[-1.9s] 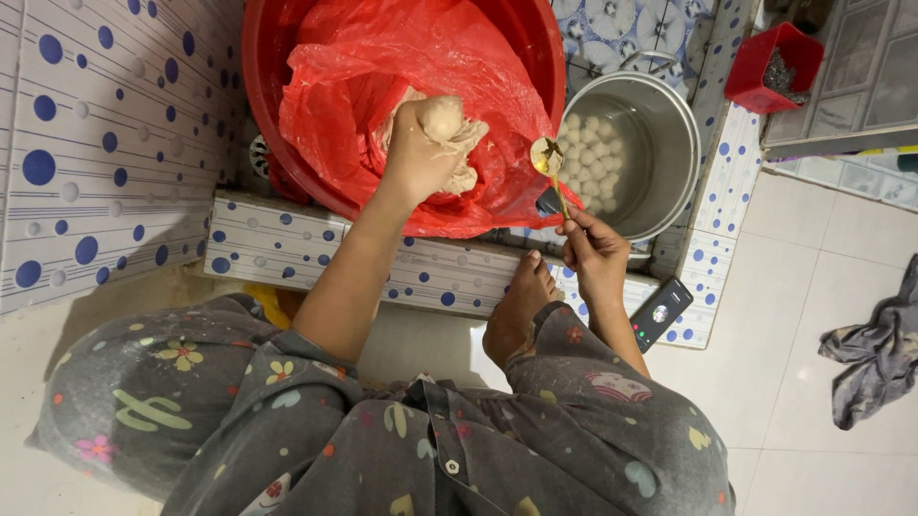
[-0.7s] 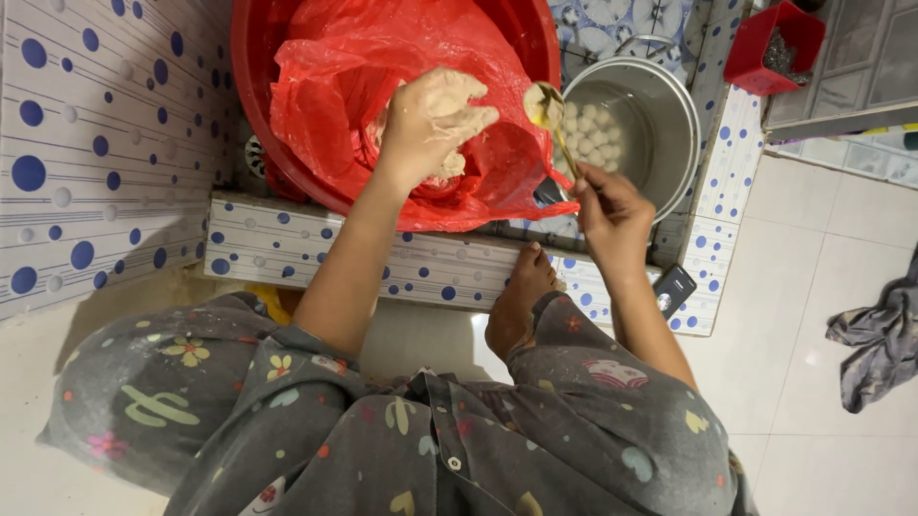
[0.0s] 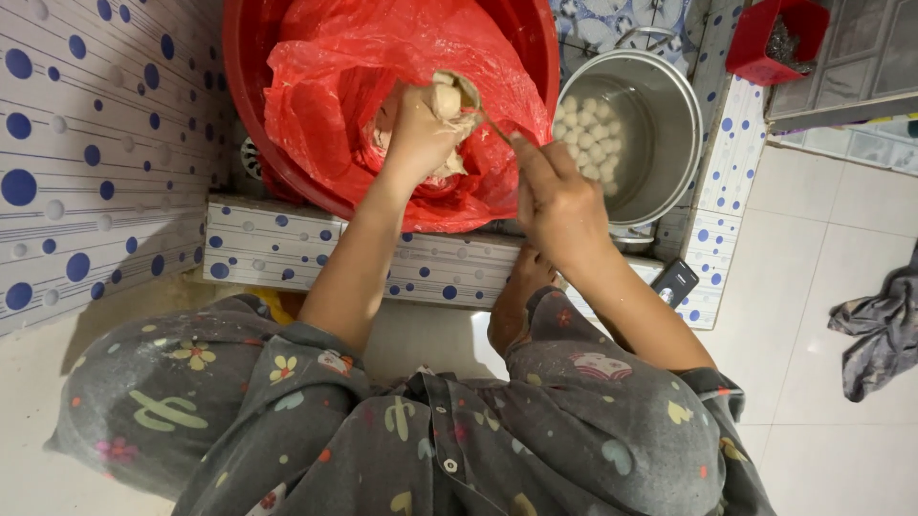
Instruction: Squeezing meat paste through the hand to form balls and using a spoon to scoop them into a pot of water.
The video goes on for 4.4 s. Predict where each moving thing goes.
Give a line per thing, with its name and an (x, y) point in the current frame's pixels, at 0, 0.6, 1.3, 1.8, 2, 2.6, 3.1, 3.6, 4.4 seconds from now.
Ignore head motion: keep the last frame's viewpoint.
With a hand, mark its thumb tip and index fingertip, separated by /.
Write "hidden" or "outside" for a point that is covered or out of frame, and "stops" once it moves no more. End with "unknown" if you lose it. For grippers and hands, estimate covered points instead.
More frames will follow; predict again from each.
gold spoon: (480, 113) (578, 128) (608, 144) (612, 143) (603, 139) stops
handful of meat paste: (448, 122) (431, 129) (407, 123) (437, 116) (435, 115) (444, 125) (441, 121) (449, 122) (450, 123)
pale meatball: (446, 100) (565, 97) hidden hidden hidden hidden hidden hidden hidden
left hand: (483, 118)/(481, 108) (450, 127)/(445, 119) (415, 139)/(412, 140) (441, 96)/(441, 113) (443, 95)/(451, 80) (462, 78)/(452, 107) (476, 119)/(459, 116) (489, 115)/(477, 100) (490, 123)/(480, 105)
right hand: (532, 166)/(519, 135) (601, 169)/(598, 156) (621, 175)/(616, 164) (620, 180)/(620, 168) (610, 184)/(608, 170) stops

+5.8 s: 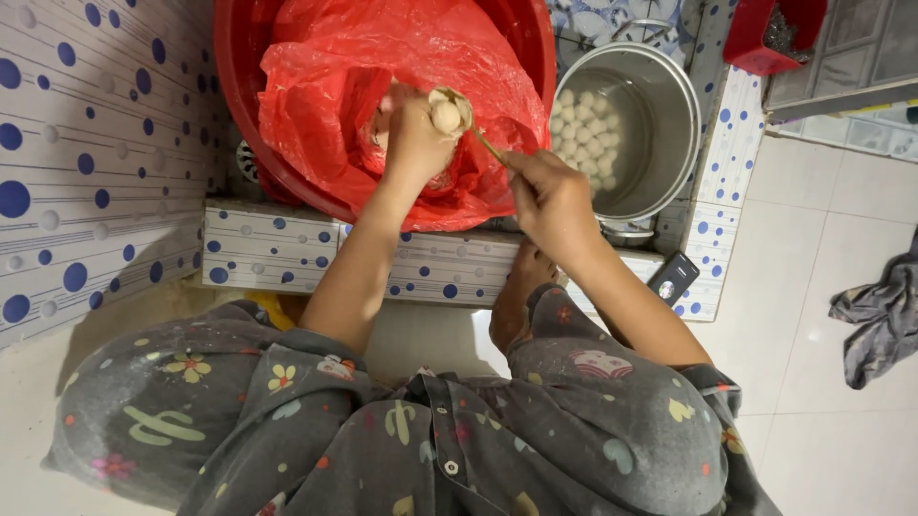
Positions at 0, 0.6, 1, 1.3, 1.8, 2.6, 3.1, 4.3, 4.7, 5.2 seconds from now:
gold spoon: (476, 132) (606, 138) (609, 120) (504, 176) (496, 167) (516, 168) (517, 164) (517, 165) (520, 162) (526, 108)
handful of meat paste: (435, 126) (435, 123) (438, 123) (452, 130) (455, 123) (443, 123) (453, 130) (452, 122) (443, 126) (455, 133)
pale meatball: (446, 116) (593, 122) hidden hidden hidden hidden hidden hidden hidden hidden
left hand: (457, 130)/(460, 119) (450, 123)/(442, 122) (466, 119)/(436, 129) (470, 82)/(447, 106) (480, 101)/(473, 93) (466, 90)/(466, 100) (487, 132)/(462, 106) (492, 128)/(481, 104) (461, 96)/(464, 121) (503, 137)/(475, 115)
right hand: (517, 175)/(503, 155) (616, 171)/(613, 161) (619, 158)/(613, 146) (538, 201)/(525, 184) (527, 200)/(518, 184) (549, 206)/(540, 190) (549, 205)/(539, 189) (550, 204)/(538, 189) (554, 203)/(544, 187) (577, 169)/(564, 143)

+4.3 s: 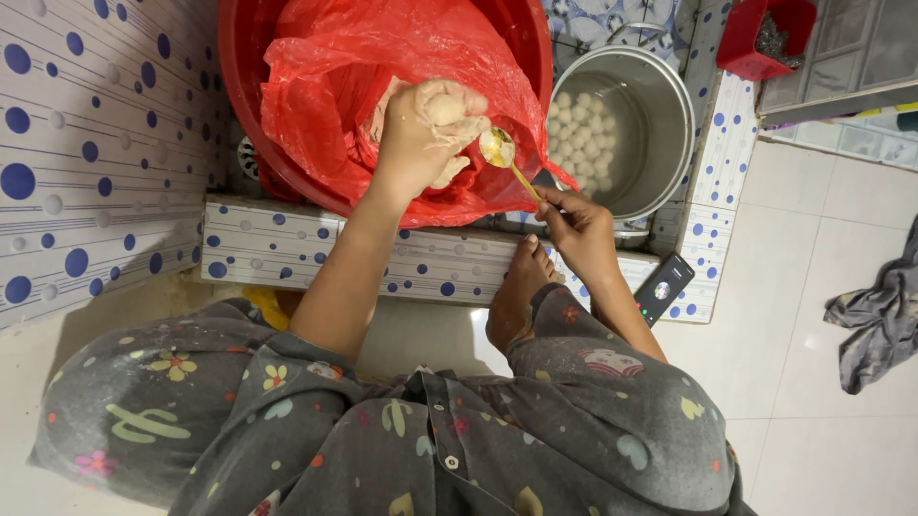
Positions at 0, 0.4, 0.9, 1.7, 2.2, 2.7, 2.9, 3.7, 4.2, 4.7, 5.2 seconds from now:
gold spoon: (512, 166) (515, 163) (521, 108) (524, 136) (599, 135) (492, 184) (485, 184) (506, 178) (495, 186) stops
handful of meat paste: (449, 122) (440, 126) (452, 133) (431, 132) (437, 130) (442, 132) (458, 133) (429, 111) (440, 118) stops
pale meatball: hidden hidden (450, 112) (507, 117) hidden hidden hidden hidden hidden hidden hidden
left hand: (487, 128)/(477, 105) (457, 96)/(460, 121) (498, 137)/(471, 116) (447, 137)/(444, 130) (456, 126)/(441, 132) (446, 69)/(436, 115) (489, 116)/(486, 113) (470, 110)/(447, 123) (464, 120)/(464, 100) (462, 85)/(461, 126) (482, 118)/(441, 133)
right hand: (545, 205)/(533, 189) (549, 203)/(539, 187) (571, 168)/(558, 143) (555, 182)/(550, 169) (610, 165)/(607, 155) (525, 208)/(508, 191) (518, 206)/(505, 195) (549, 213)/(532, 197) (537, 220)/(522, 204) stops

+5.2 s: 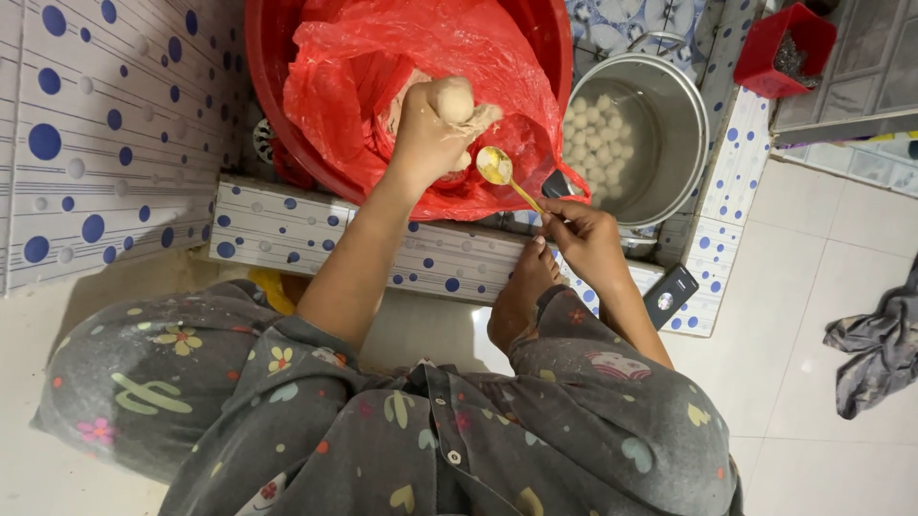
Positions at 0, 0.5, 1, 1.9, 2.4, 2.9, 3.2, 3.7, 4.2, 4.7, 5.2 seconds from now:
gold spoon: (511, 183) (513, 183) (514, 179) (497, 146) (605, 137) (613, 124) (549, 141) (518, 167) (482, 199) (491, 199) (504, 188)
handful of meat paste: (456, 115) (466, 110) (466, 116) (451, 130) (448, 128) (454, 122) (459, 117) (486, 124) (438, 102) (453, 112) (423, 107)
pale meatball: hidden hidden hidden (478, 129) (594, 118) hidden hidden hidden hidden hidden hidden
left hand: (503, 113)/(462, 126) (507, 117)/(491, 95) (504, 101)/(487, 126) (475, 134)/(474, 131) (459, 133)/(452, 132) (474, 121)/(448, 136) (494, 112)/(467, 112) (522, 123)/(516, 119) (455, 108)/(458, 83) (481, 89)/(474, 100) (460, 102)/(442, 104)
right hand: (546, 217)/(537, 202) (549, 219)/(539, 202) (548, 216)/(540, 200) (539, 195)/(520, 171) (616, 171)/(613, 158) (623, 168)/(618, 143) (579, 180)/(569, 167) (544, 189)/(535, 177) (522, 225)/(507, 212) (527, 225)/(513, 210) (531, 216)/(523, 203)

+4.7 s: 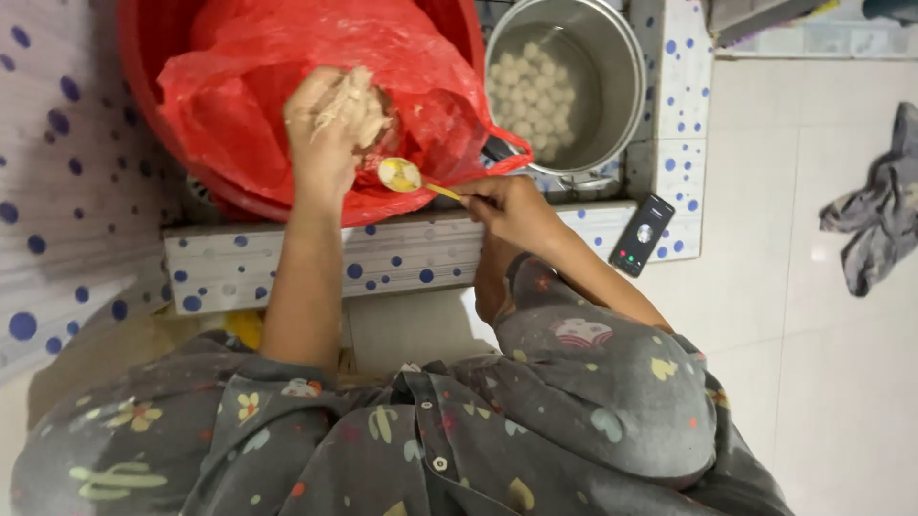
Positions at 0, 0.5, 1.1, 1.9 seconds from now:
gold spoon: (423, 185) (431, 170) (431, 168) (432, 155)
handful of meat paste: (346, 110) (328, 111) (323, 121) (348, 123)
left hand: (366, 78)/(363, 91) (366, 95)/(346, 102) (361, 123)/(340, 122) (393, 115)/(373, 125)
right hand: (466, 202)/(449, 190) (467, 191)/(456, 180) (466, 191)/(453, 181) (472, 178)/(460, 167)

